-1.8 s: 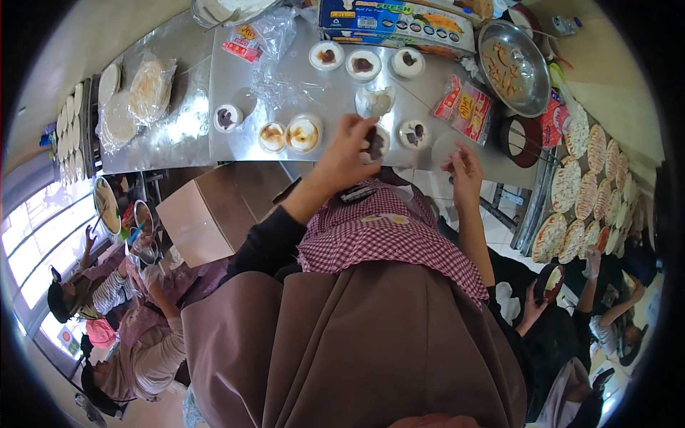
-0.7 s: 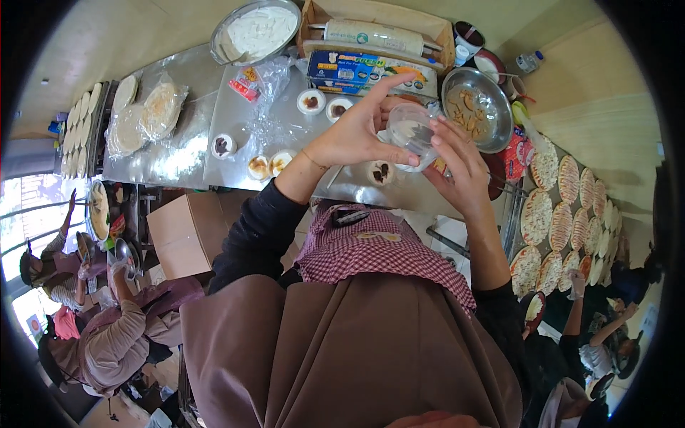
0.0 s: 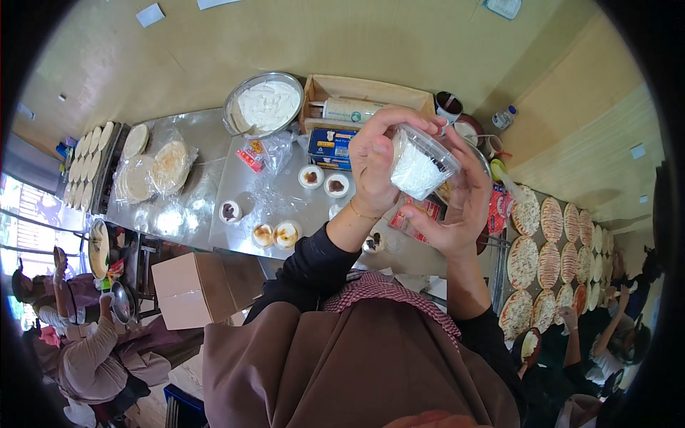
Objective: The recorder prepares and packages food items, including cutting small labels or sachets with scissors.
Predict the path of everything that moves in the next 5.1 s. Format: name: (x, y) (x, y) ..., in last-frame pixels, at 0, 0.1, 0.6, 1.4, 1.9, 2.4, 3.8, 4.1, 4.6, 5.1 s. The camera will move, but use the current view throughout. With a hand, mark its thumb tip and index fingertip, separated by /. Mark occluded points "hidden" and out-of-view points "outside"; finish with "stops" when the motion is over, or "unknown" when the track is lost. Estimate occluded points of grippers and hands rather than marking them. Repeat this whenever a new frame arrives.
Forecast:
clear cup of white cream with chocolate topping: (421, 166) (418, 167) (410, 175) (415, 172) (412, 185) (413, 185) (339, 270) (328, 257) (318, 235) (317, 234)
clear round plastic lid: (430, 149) (429, 152) (420, 161) (428, 155) (421, 170) (426, 173) (338, 269) (327, 256) (318, 234) (317, 234)
left hand: (367, 139)/(420, 123) (378, 146)/(420, 127) (377, 153)/(419, 137) (347, 141)/(419, 104) (402, 192)/(419, 142) (405, 212)/(428, 143) (328, 254)/(337, 262) (316, 249)/(325, 255) (315, 253)/(315, 246) (344, 268)/(346, 263)
right hand: (405, 198)/(460, 146) (400, 200)/(452, 137) (402, 198)/(439, 157) (397, 199)/(457, 157) (411, 209)/(447, 164) (408, 205)/(438, 156) (342, 255)/(340, 253) (330, 245)/(329, 244) (323, 228)/(324, 219) (370, 253)/(389, 229)

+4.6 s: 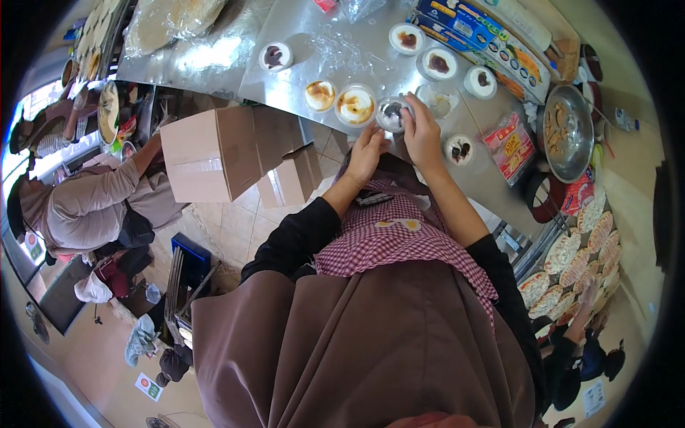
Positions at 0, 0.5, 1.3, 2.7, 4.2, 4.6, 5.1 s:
clear cup of white cream with chocolate topping: (459, 150) (459, 150) (458, 151) (457, 151) (359, 184) (608, 362) hidden
left hand: (380, 133)/(380, 122) (410, 164)/(413, 158) (443, 140)/(444, 134) (444, 140)/(442, 132) (287, 249)/outside unknown
right hand: (404, 110)/(408, 99) (447, 160)/(481, 145) (470, 167)/(479, 162) (449, 169)/(460, 151) (438, 167)/(559, 26) unknown

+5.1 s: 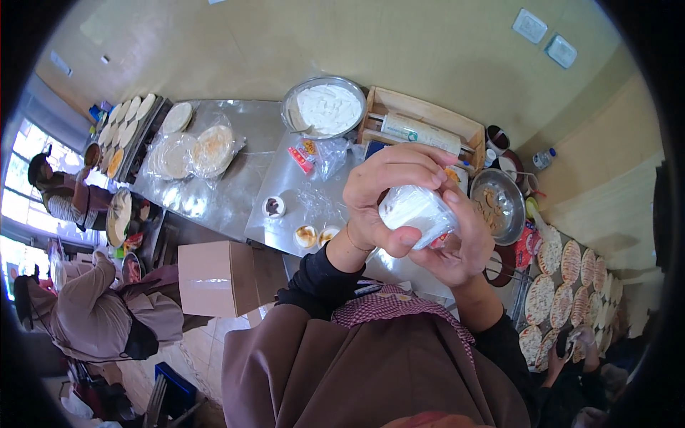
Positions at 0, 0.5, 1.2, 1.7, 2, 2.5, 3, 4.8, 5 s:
clear cup of white cream with chocolate topping: (417, 214) (430, 204) (451, 176) (463, 194) (459, 199) (442, 192) (415, 218) (370, 247) (370, 247)
small cup of white cream with chocolate topping: (274, 207) (274, 207) (274, 207) (274, 207) (274, 207) (274, 207) (274, 207) (366, 245) (364, 240)
left hand: (422, 242)/(437, 180) (434, 238)/(450, 174) (394, 178)/(432, 124) (461, 249)/(466, 162) (464, 253)/(471, 174) (372, 177)/(431, 137) (411, 202)/(421, 182) (362, 263)/(379, 234) (362, 264)/(376, 230)
right hand: (408, 241)/(441, 190) (416, 230)/(446, 179) (433, 211)/(487, 156) (442, 219)/(488, 179) (442, 220)/(470, 183) (429, 219)/(462, 194) (406, 252)/(433, 194) (383, 258)/(399, 248) (380, 252)/(395, 247)

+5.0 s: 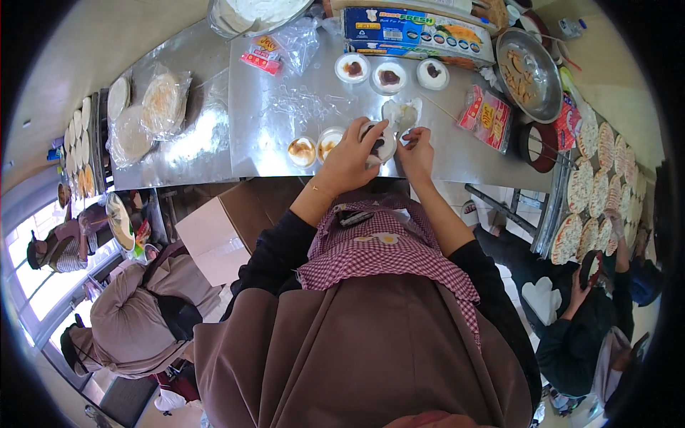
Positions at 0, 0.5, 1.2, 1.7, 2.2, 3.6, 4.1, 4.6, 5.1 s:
metal spoon: (405, 127) (409, 132) (420, 133) stops
red and yellow jelly packet: (485, 117) (485, 117) (485, 115) (497, 108) (508, 52) outside stops
left hand: (379, 169)/(386, 122) (388, 91)/(377, 111) (419, 99)/(396, 119) (418, 99)/(397, 117) (426, 93)/(401, 96) (260, 104)/(257, 107) (290, 77)/(300, 77) (435, 161)/(434, 161) (467, 200)/(467, 178)
right hand: (396, 141)/(413, 131) (406, 143)/(412, 140) (486, 135)/(507, 145) (501, 125)/(502, 120) (529, 72)/(530, 58) (436, 18)/outside (500, 134)/(506, 125) (540, 163)/(539, 156) (483, 183)/(477, 177)

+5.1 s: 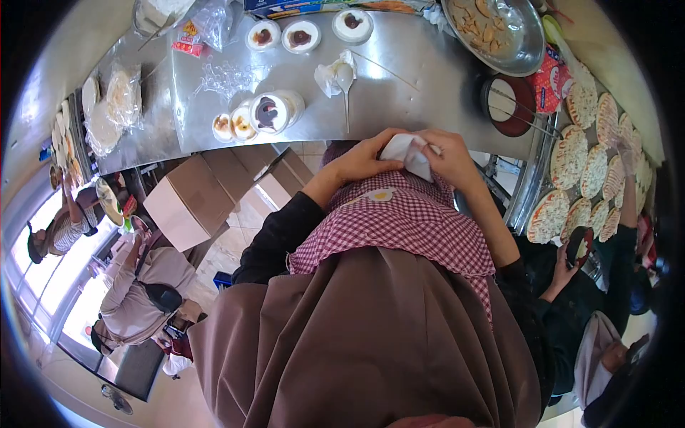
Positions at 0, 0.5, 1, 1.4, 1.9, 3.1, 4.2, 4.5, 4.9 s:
red and yellow jelly packet: (189, 39) (189, 39) (189, 39) (189, 39) (189, 39) (207, 32) (178, 62) (175, 69) (162, 86)
white paper tissue: (410, 153) (389, 158) (365, 151) (355, 180) hidden hidden hidden hidden hidden
left hand: (402, 164)/(406, 138) (380, 160)/(391, 149) (355, 162)/(363, 146) (343, 171)/(353, 161) (374, 168)/(374, 158) (203, 35)/(204, 41) (180, 70)/(178, 67) (176, 86)/(173, 83) (158, 100)/(164, 90)
right hand: (423, 144)/(417, 137) (405, 136)/(405, 132) (368, 150)/(375, 136) (366, 192)/(357, 178) (374, 174)/(372, 170) outside (217, 5)/outside (216, 40)/(216, 34) (188, 49)/(193, 46)

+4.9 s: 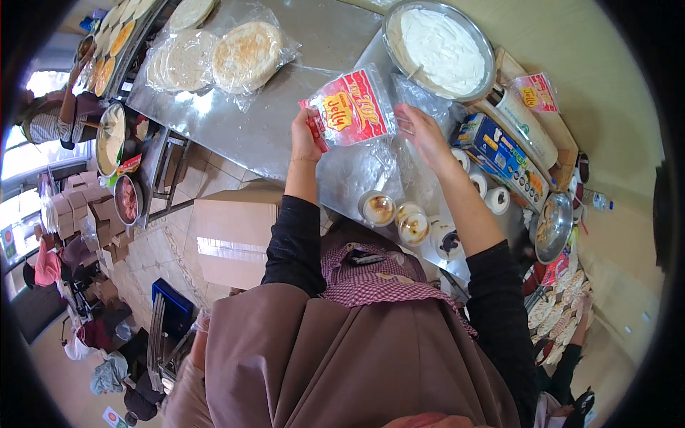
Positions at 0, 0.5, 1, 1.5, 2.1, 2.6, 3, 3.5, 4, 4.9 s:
red and yellow jelly packet: (347, 109) (340, 219) (355, 318) (337, 341) (243, 330) (256, 280) (260, 272) (270, 278) (292, 282) (324, 344)
left hand: (314, 109)/(325, 105) (301, 180)/(302, 166) (343, 283)/(341, 285) (336, 304)/(330, 305) (292, 313)/(282, 314) (268, 276)/(242, 258) (249, 261)/(248, 250) (250, 248)/(251, 239) (263, 241)/(268, 233) (321, 315)/(329, 297)
right hand: (405, 111)/(399, 107) (340, 211)/(332, 203) (352, 287)/(358, 286) (351, 320)/(346, 317) (297, 298)/(285, 285) (282, 264)/(270, 241) (276, 260)/(267, 237) (279, 267)/(273, 240) (302, 271)/(301, 241) (340, 329)/(336, 318)

